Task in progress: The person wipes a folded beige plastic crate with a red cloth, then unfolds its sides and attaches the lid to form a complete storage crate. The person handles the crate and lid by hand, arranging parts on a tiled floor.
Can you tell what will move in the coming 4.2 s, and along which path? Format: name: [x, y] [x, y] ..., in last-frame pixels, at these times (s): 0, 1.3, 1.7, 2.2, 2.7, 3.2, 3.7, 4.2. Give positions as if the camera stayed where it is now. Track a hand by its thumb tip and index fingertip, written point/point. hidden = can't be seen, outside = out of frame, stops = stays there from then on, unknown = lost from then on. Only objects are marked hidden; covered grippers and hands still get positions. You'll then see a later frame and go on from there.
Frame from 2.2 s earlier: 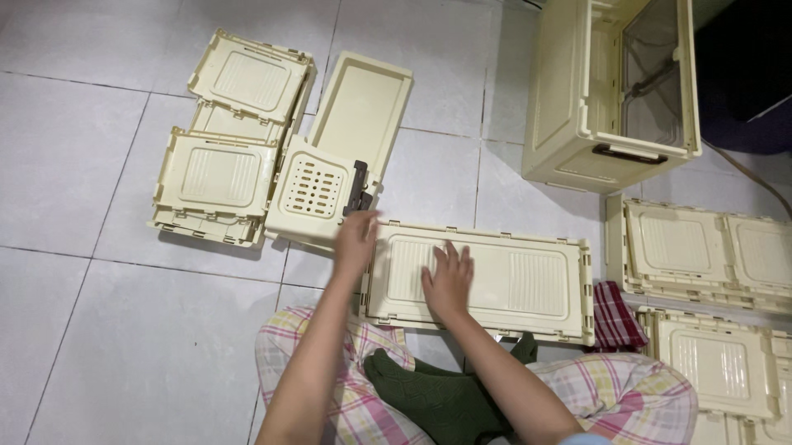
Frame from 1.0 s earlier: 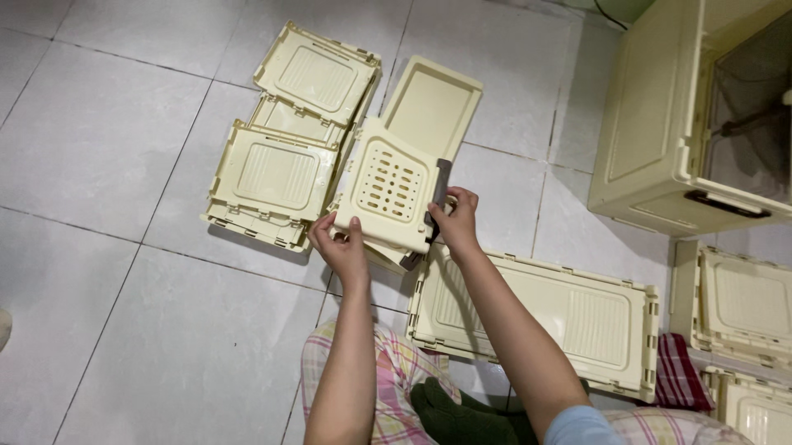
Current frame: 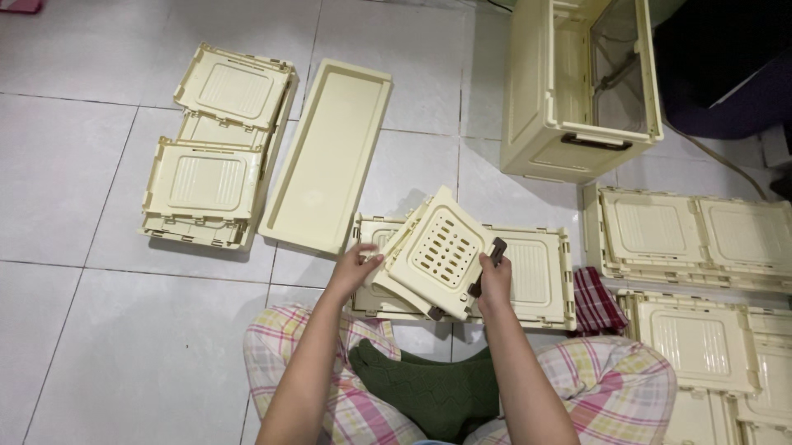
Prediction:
perforated beige end panel with brown handle: [448, 250] [503, 232] [514, 241] [533, 257] stops
perforated beige end panel with brown handle: [406, 262] [414, 229] stops
left hand: [379, 257]/[374, 252] [465, 234]/[455, 228] [492, 204]/[482, 200] [567, 224]/[551, 209] [565, 221]/[551, 204] [559, 216]/[547, 196] [574, 213]/[557, 201] [570, 221]/[567, 196]
right hand: [484, 254]/[488, 253] [536, 260]/[558, 246] [600, 236]/[583, 234] [573, 230]/[563, 229] [573, 224]/[567, 222] [571, 224]/[568, 221] [571, 222]/[570, 221] [571, 244]/[569, 226]

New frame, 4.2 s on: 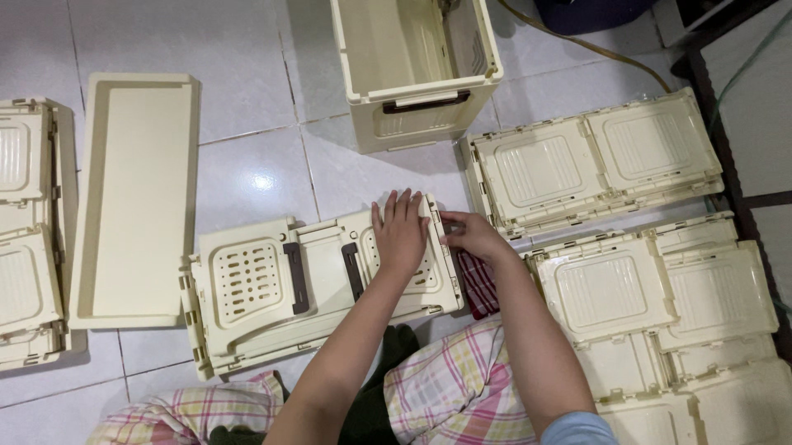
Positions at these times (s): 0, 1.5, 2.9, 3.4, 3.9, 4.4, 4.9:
perforated beige end panel with brown handle: [402, 260] [398, 244] [400, 233] stops
perforated beige end panel with brown handle: [250, 279] [250, 279] [250, 279] [243, 264] [241, 272] [228, 289] [224, 292]
left hand: [428, 219]/[416, 191] [458, 275]/[427, 211] [360, 273]/[362, 251] [177, 302]/[176, 289] [195, 305]/[183, 286] [179, 296]/[181, 287] [190, 298]/[183, 295]
right hand: [440, 240]/[440, 215] [453, 275]/[447, 231] [420, 239]/[422, 216] [278, 264]/[299, 227] [285, 272]/[303, 230] [238, 285]/[272, 255] [239, 289]/[274, 258]

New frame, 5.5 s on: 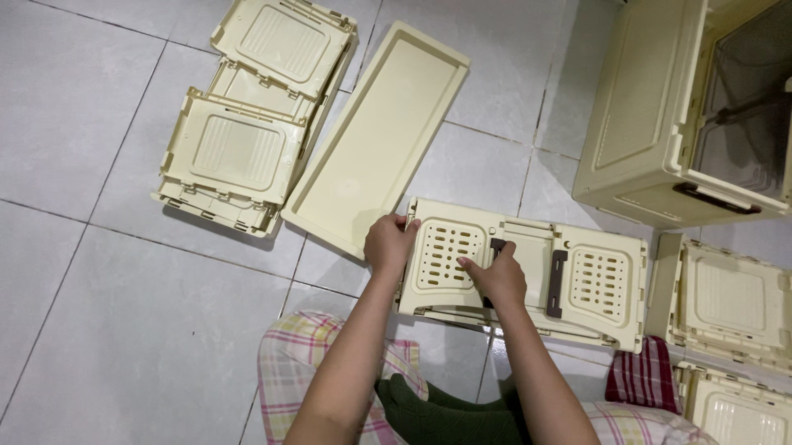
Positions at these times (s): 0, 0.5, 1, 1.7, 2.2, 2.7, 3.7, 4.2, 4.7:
perforated beige end panel with brown handle: [449, 258] [451, 257] [454, 259] [459, 264] [462, 268] [434, 260] [403, 238] stops
left hand: [417, 222]/[405, 226] [416, 242]/[407, 217] [414, 263]/[405, 220] [414, 297]/[403, 233] [435, 328]/[425, 269] [416, 304]/[411, 275] [403, 293]/[390, 294] stops
right hand: [458, 262]/[500, 254] [457, 261]/[500, 254] [459, 262]/[502, 255] [462, 262]/[505, 254] [486, 282]/[504, 257] [454, 306]/[457, 270] [455, 316]/[458, 288] [434, 302]/[421, 272] [489, 300]/[472, 267]

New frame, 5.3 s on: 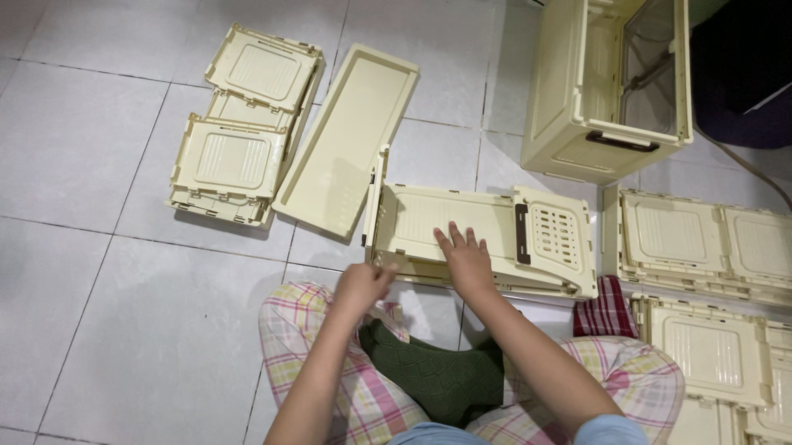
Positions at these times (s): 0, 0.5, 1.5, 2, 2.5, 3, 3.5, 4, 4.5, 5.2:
long beige folding crate body: [480, 237] [479, 240] [472, 241] [466, 242] [475, 247] [477, 254] [477, 249] [481, 247] stops
perforated beige end panel with brown handle: [554, 236] [554, 236] [552, 248] [578, 240] [622, 250] [636, 256] [636, 256] [643, 261] [627, 256] [629, 260]
left hand: [399, 265]/[384, 292] [429, 246]/[435, 228] [472, 263]/[485, 243] [469, 261]/[484, 246] [470, 254]/[484, 239] [477, 241]/[493, 233] [527, 214]/[534, 212] [571, 213]/[570, 213] [619, 220]/[617, 205] [616, 200]/[617, 201]
right hand: [459, 258]/[437, 229] [460, 262]/[447, 232] [507, 280]/[504, 251] [578, 274]/[569, 254] [629, 274]/[626, 254] [584, 265]/[574, 250] [598, 232]/[584, 224] [638, 207]/[637, 188] [642, 204]/[636, 199] [646, 207]/[639, 201]

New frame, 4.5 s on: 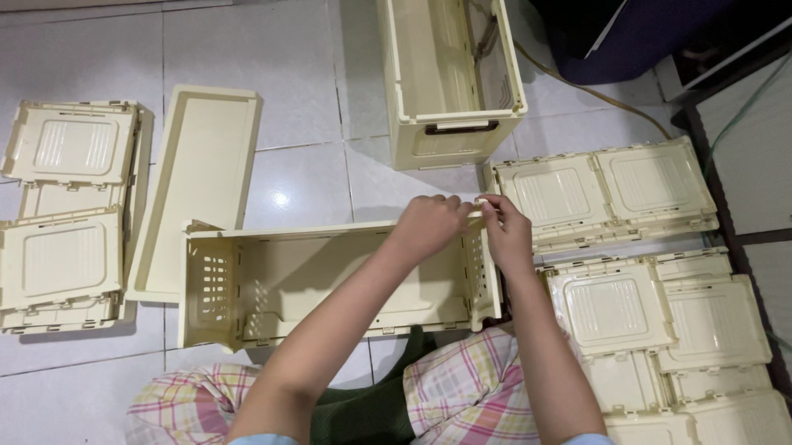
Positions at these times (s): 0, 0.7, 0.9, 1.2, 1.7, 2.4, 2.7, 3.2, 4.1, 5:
long beige folding crate body: [350, 277] [354, 277] [355, 276] [355, 274] [351, 275] [344, 272] [347, 272] [349, 273] [346, 289] [353, 296]
perforated beige end panel with brown handle: [484, 263] [487, 264] [487, 264] [494, 271] [488, 273] [487, 273] [490, 276] [488, 274] [490, 277] [500, 259]
left hand: [463, 229]/[459, 213] [462, 204]/[465, 204] [464, 209]/[467, 206] [464, 211]/[467, 211] [463, 212]/[471, 212] [452, 247]/[456, 222] [458, 244]/[466, 221] [422, 243]/[431, 227] [345, 240]/[333, 237] [299, 260]/[286, 258]
right hand: [485, 204]/[483, 198] [492, 204]/[488, 197] [487, 217]/[488, 196] [492, 227]/[487, 203] [490, 226]/[486, 206] [489, 220]/[481, 206] [489, 225]/[480, 209] [488, 224]/[485, 204] [479, 213]/[474, 204] [312, 248]/[311, 253]

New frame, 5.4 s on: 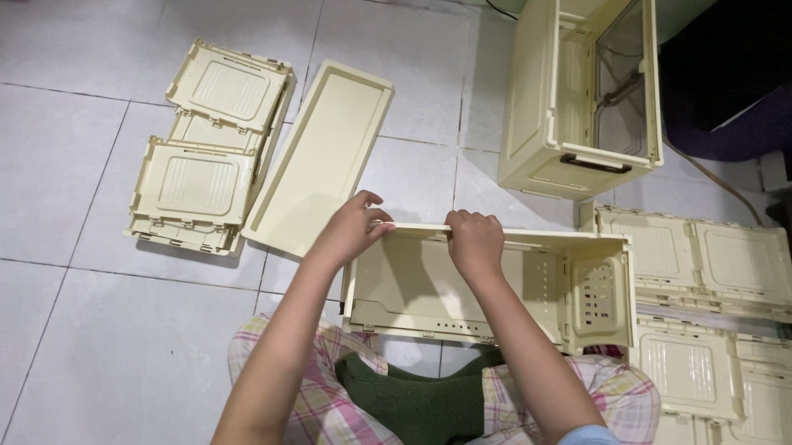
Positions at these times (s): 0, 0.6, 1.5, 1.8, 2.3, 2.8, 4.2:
long beige folding crate body: [476, 282] [468, 272] [467, 263] [465, 258] [465, 258] [462, 265] [477, 239]
perforated beige end panel with brown handle: [601, 294] [601, 294] [601, 294] [601, 294] [601, 294] [601, 294] [602, 271]
perforated beige end panel with brown handle: [353, 274] [350, 262] [348, 261] [348, 261] [348, 257] [337, 257] [359, 211]
left hand: [395, 227]/[388, 221] [369, 204]/[362, 196] [359, 212]/[358, 206] [359, 218]/[364, 211] [359, 206]/[361, 194] [353, 230]/[341, 195] [344, 272]/[341, 261]
right hand: [452, 230]/[452, 230] [376, 221]/[382, 217] [363, 212]/[365, 189] [362, 203]/[369, 189] [370, 197]/[370, 179] [400, 253]/[395, 228] [360, 278]/[358, 266]

